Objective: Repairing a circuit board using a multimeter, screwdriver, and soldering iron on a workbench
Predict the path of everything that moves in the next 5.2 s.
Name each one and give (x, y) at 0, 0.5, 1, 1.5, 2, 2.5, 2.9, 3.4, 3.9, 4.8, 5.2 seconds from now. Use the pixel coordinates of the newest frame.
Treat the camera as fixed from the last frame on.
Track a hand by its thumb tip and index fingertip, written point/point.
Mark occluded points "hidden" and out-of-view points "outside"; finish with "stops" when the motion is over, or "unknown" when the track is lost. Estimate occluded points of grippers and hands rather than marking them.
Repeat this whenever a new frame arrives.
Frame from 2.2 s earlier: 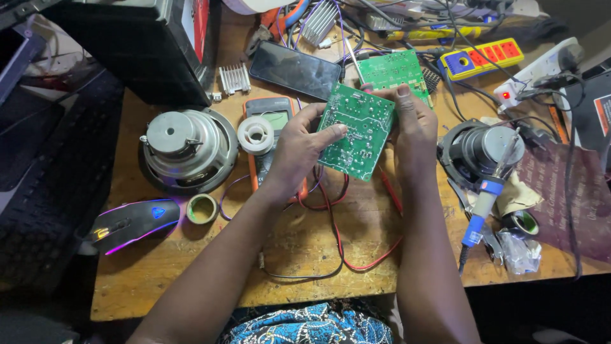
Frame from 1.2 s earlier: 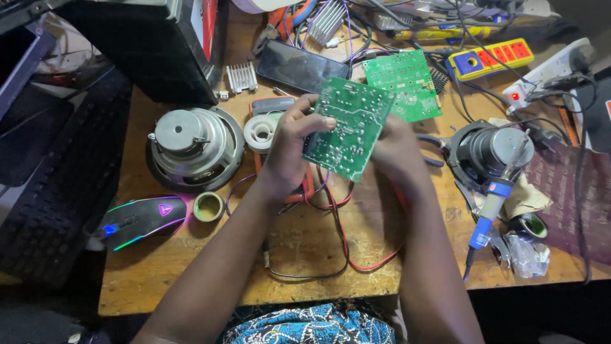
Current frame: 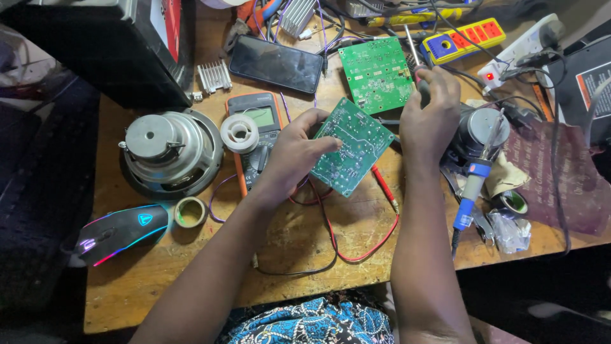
left hand: (338, 142)/(341, 123) (336, 139)/(338, 119) (334, 139)/(337, 120) (335, 140)/(337, 120) (336, 141)/(338, 118) (336, 141)/(338, 116) (342, 147)/(338, 112) (337, 155)/(331, 117) (335, 156)/(330, 119) (333, 136)/(328, 109) (339, 136)/(329, 111)
right hand: (416, 94)/(421, 73) (380, 86)/(361, 89) (372, 89)/(353, 91) (375, 86)/(353, 90) (375, 86)/(352, 91) (374, 86)/(356, 89) (379, 83)/(370, 81) (383, 83)/(376, 72) (381, 83)/(372, 75) (392, 79)/(364, 80) (367, 100)/(351, 91)

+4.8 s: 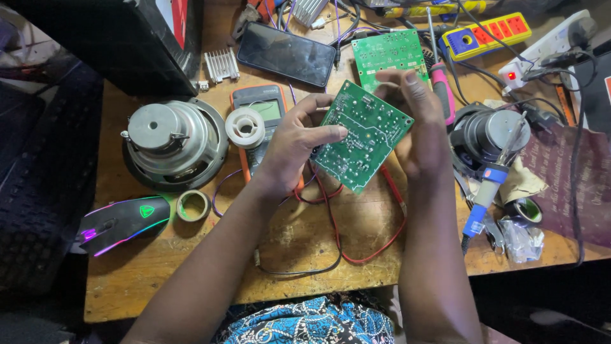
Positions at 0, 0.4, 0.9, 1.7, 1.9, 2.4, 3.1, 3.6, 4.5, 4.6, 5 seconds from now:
green circuit board with black power socket: (362, 137) (368, 143) (358, 154) (367, 115) (366, 117) (366, 119) (365, 120) (365, 120) (360, 138) stops
blue soldering iron: (492, 182) (492, 182) (492, 182) (492, 182) (492, 182) (492, 182) (492, 182) (492, 182) (492, 182) (499, 178) (469, 178)
left hand: (346, 133)/(342, 104) (352, 133)/(343, 106) (338, 117)/(337, 112) (328, 106)/(343, 103) (326, 108)/(341, 108) (326, 110)/(341, 107) (325, 112)/(338, 107) (326, 113)/(339, 107) (340, 144)/(345, 119) (343, 142)/(349, 115) (344, 140)/(348, 122)
right hand: (413, 75)/(382, 74) (383, 97)/(366, 86) (377, 90)/(344, 96) (404, 77)/(388, 75) (405, 77)/(387, 76) (408, 75)/(387, 76) (408, 75)/(388, 76) (408, 75)/(386, 78) (506, 159)/(499, 141) (513, 189)/(518, 172) (469, 179)/(492, 171)

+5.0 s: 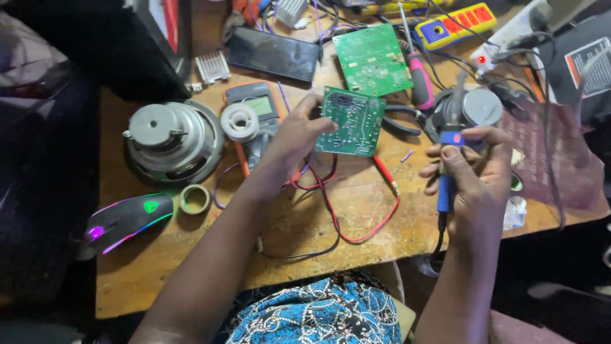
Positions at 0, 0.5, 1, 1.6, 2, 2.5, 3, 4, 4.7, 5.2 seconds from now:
green circuit board with black power socket: (350, 122) (347, 99) stops
blue soldering iron: (450, 149) (464, 28) (460, 73) (452, 76) (447, 77) (443, 83) (440, 88) (454, 88) stops
left hand: (333, 127)/(336, 110) (327, 107)/(322, 91) (328, 106)/(332, 94) (324, 105)/(329, 93) (324, 104)/(328, 94) (324, 102)/(323, 98) (324, 102)/(324, 96) (321, 101)/(322, 92) (322, 102)/(319, 95) (322, 102)/(323, 93)
right hand: (449, 148)/(468, 139) (453, 65)/(484, 1) (474, 57)/(461, 65) (465, 61)/(452, 66) (456, 63)/(446, 69) (457, 79)/(444, 82) (457, 88)/(446, 94) (472, 88)/(460, 96) (471, 88)/(458, 97) (479, 88)/(469, 98)

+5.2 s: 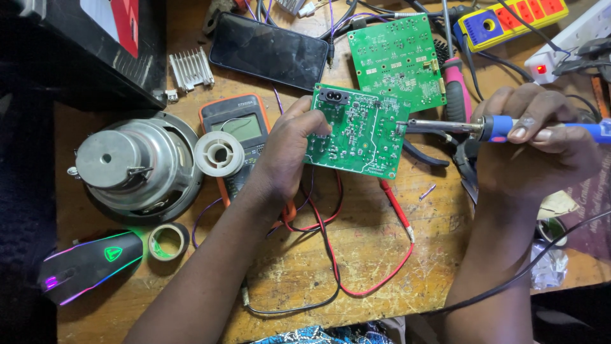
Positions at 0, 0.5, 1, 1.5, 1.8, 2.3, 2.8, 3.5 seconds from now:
right hand: (549, 140)/(530, 151) (552, 140)/(535, 150) (550, 141)/(534, 155) (556, 140)/(532, 148) (557, 138)/(536, 152) (553, 140)/(535, 152) (549, 144)/(533, 154) (556, 133)/(545, 148)

